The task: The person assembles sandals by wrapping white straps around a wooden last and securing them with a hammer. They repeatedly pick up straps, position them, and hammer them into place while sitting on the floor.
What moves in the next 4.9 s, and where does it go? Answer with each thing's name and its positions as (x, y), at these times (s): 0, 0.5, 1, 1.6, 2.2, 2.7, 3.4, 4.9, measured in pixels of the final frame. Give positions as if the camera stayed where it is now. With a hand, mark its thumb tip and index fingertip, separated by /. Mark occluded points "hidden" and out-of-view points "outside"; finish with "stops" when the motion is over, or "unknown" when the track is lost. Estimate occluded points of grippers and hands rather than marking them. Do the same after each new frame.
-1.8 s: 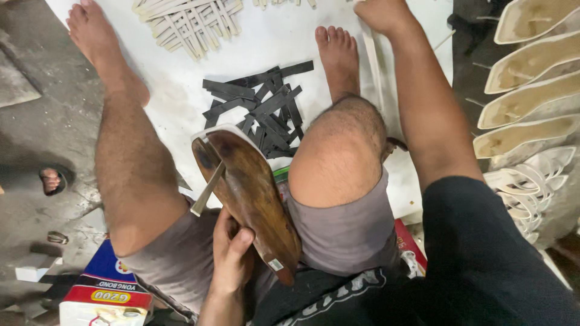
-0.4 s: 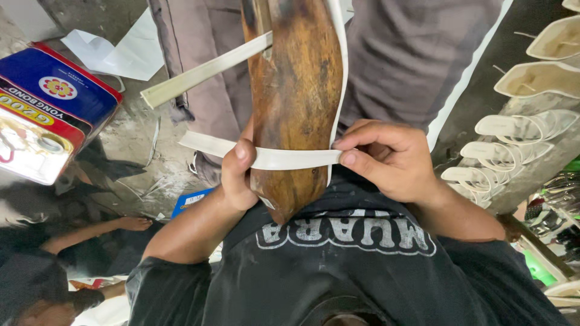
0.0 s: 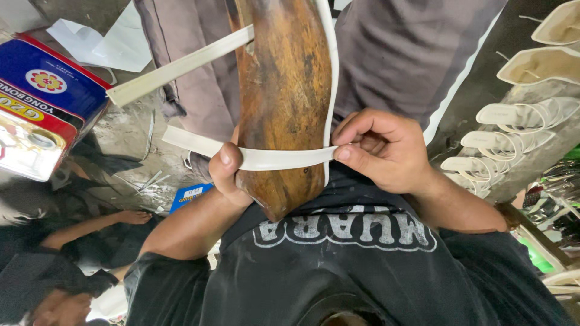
wooden shoe last with white-edged insole: (285, 95) (336, 131) (370, 97) (387, 124) (392, 164) (349, 105) (332, 98) (323, 129)
wide white strap: (263, 159) (274, 224) (329, 148) (368, 160) (364, 203) (340, 156) (329, 178) (335, 197)
white toe strap: (181, 66) (204, 185) (449, 105) (472, 117) (464, 196) (386, 96) (365, 78) (344, 122)
left hand: (225, 148)/(279, 98) (288, 149)/(319, 115) (349, 152)/(326, 98) (322, 135)/(331, 139) (336, 177)/(361, 125) (363, 94)/(349, 46) (341, 106)/(307, 14) (321, 129)/(299, 59)
right hand: (346, 153)/(344, 142) (337, 151)/(324, 83) outside outside (561, 109)/(496, 89) (384, 102)/(411, 53) (407, 79)/(410, 69) (400, 101)/(394, 86)

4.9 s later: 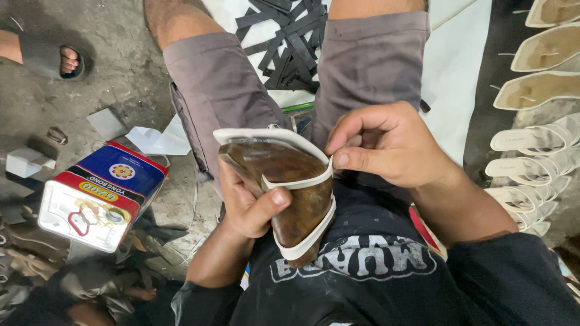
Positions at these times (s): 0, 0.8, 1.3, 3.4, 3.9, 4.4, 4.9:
wooden shoe last with white-edged insole: (288, 190) (296, 178) (312, 202) outside (281, 28) (303, 129) (282, 107)
wide white strap: (306, 245) (302, 244) (318, 251) hidden (293, 96) (312, 163) (295, 130)
white toe strap: (304, 182) (322, 156) (339, 156) outside outside (315, 87) (280, 67)
left hand: (284, 192)/(263, 141) (292, 168)/(276, 124) (301, 195)/(288, 144) outside (284, 66)/(272, 36) (294, 135)/(288, 97) (274, 100)/(265, 85)
right hand: (344, 158)/(339, 146) (334, 117)/(309, 116) (323, 115)/(304, 103) unknown

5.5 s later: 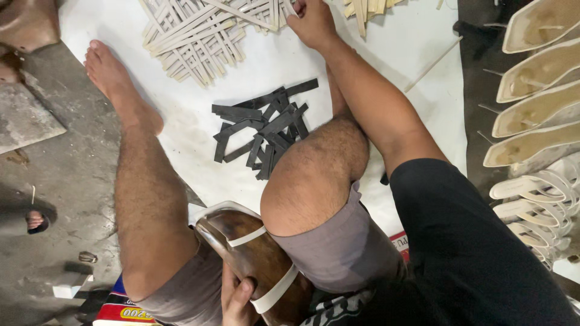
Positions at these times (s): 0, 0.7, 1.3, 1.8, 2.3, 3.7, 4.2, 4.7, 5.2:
wooden shoe last with white-edged insole: (254, 263) (257, 260) outside outside outside outside outside outside outside
wide white strap: (275, 291) (278, 293) outside outside outside outside outside outside outside
white toe strap: (247, 237) (256, 237) (323, 314) outside outside outside (342, 323) outside outside
thin white strap: hidden (285, 12) (365, 309) outside outside outside outside outside outside
thin white strap: hidden hidden hidden (457, 152) (445, 207) hidden hidden hidden hidden
left hand: (245, 284)/(236, 238) (250, 281)/(241, 240) outside/(306, 290) outside/(283, 315) outside/(284, 320) outside outside outside outside
right hand: (287, 14)/(294, 6) outside (337, 303)/(334, 288) (440, 149)/(443, 147) (364, 265)/(356, 253) outside/(320, 325) outside/(329, 277) outside/(341, 283) outside/(328, 278)

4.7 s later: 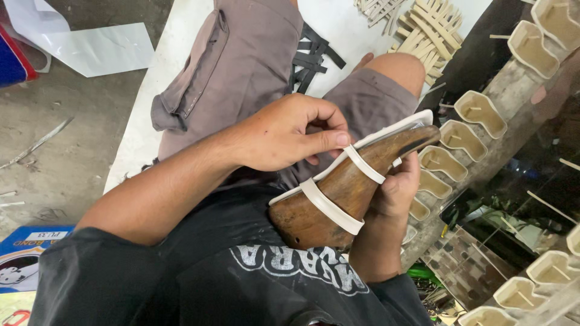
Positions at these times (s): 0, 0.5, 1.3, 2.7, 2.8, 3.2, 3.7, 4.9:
wooden shoe last with white-edged insole: (344, 186) (340, 181) (334, 146) (329, 147) (326, 148) (322, 139) (334, 131) (325, 110)
wide white strap: (330, 209) (323, 208) (312, 199) (311, 209) (308, 209) (311, 190) (326, 178) (324, 151)
white toe strap: (397, 162) (386, 158) (354, 135) (348, 143) (346, 142) (343, 128) (344, 116) (331, 101)
thin white strap: (364, 166) (355, 166) (334, 147) (319, 158) (319, 157) (338, 142) (362, 136) (347, 111)
thin white strap: hidden hidden hidden hidden hidden hidden (356, 151) (347, 142)
left hand: (347, 140)/(344, 145) (342, 139)/(337, 121) (334, 161)/(337, 111) (331, 174)/(329, 124) (330, 175)/(328, 125) (325, 156)/(314, 118) (342, 150)/(323, 113) (336, 109)/(313, 89)
right hand: (391, 186)/(390, 136) (383, 179)/(390, 125) (359, 161)/(369, 147) (349, 165)/(341, 156) (350, 169)/(341, 158) (388, 160)/(386, 148) (354, 150)/(353, 152) (352, 148)/(353, 149)

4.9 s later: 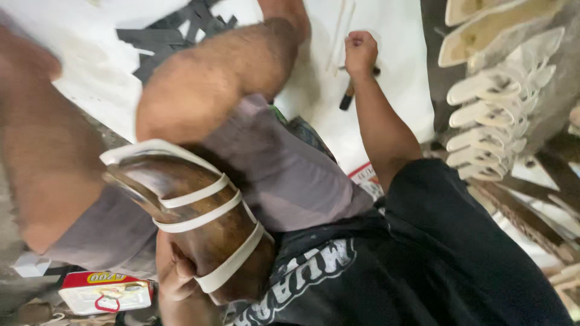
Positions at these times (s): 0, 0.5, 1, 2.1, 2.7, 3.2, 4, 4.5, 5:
wooden shoe last with white-edged insole: (195, 222) outside outside (187, 275) (199, 246) (206, 280) (297, 287) (160, 273) (121, 273)
wide white strap: (231, 263) (48, 183) (44, 179) (220, 312) (232, 289) outside (298, 309) (202, 302) (92, 294)
white toe strap: (195, 195) outside outside (182, 257) (196, 232) (216, 266) (210, 274) (206, 280) (168, 271)
thin white strap: (199, 219) outside outside (187, 274) (207, 251) (214, 289) (298, 279) (120, 286) (103, 252)
thin white strap: hidden hidden hidden (201, 294) (214, 280) (226, 315) (301, 298) (112, 309) (93, 274)
hammer with wooden handle: (350, 91) (350, 91) (350, 91) (350, 91) (350, 91) (350, 91) (350, 91) (350, 91) (330, 59)
left hand: (175, 268)/(179, 192) outside outside (172, 316)/(172, 245) (178, 288)/(200, 237) outside/(196, 256) (271, 289)/(271, 237) (185, 313)/(134, 274) (115, 323)/(76, 300)

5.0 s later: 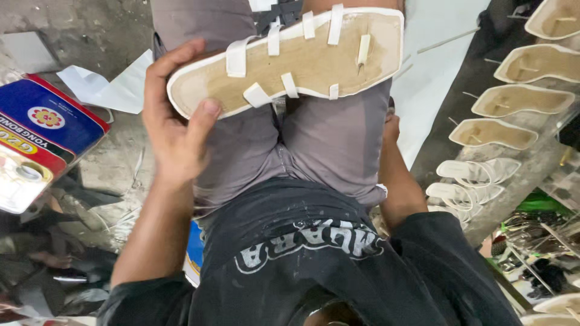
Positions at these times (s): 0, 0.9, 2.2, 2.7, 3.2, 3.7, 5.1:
wooden shoe last with white-edged insole: (290, 63) (275, 97) (283, 94) (283, 86) (291, 75) (290, 73) (271, 61)
wide white strap: (237, 60) (250, 80) (260, 77) (254, 68) (259, 57) (259, 56) (227, 46)
white toe strap: (333, 91) (312, 127) hidden (327, 115) (335, 109) (333, 106) (318, 97)
thin white strap: (335, 24) (321, 75) (333, 75) (337, 59) (349, 51) (345, 50) (326, 30)
thin white strap: (274, 41) (278, 73) hidden (286, 61) (295, 50) (293, 49) (266, 35)
hammer with wooden handle: (391, 110) (415, 211) (339, 113) (454, 134) (432, 120) (391, 150) (533, 49)
left hand: (225, 103)/(198, 56) (216, 84)/(200, 64) (228, 89)/(213, 65) (219, 77)/(205, 57) (220, 69)/(208, 51) (217, 62)/(207, 46) (172, 63)/(178, 44)
right hand: (366, 113)/(382, 103) (373, 182)/(356, 173) (364, 153)/(371, 140) (417, 158)/(407, 143) (424, 161)/(409, 148) (379, 187)/(379, 169) (483, 86)/(454, 92)

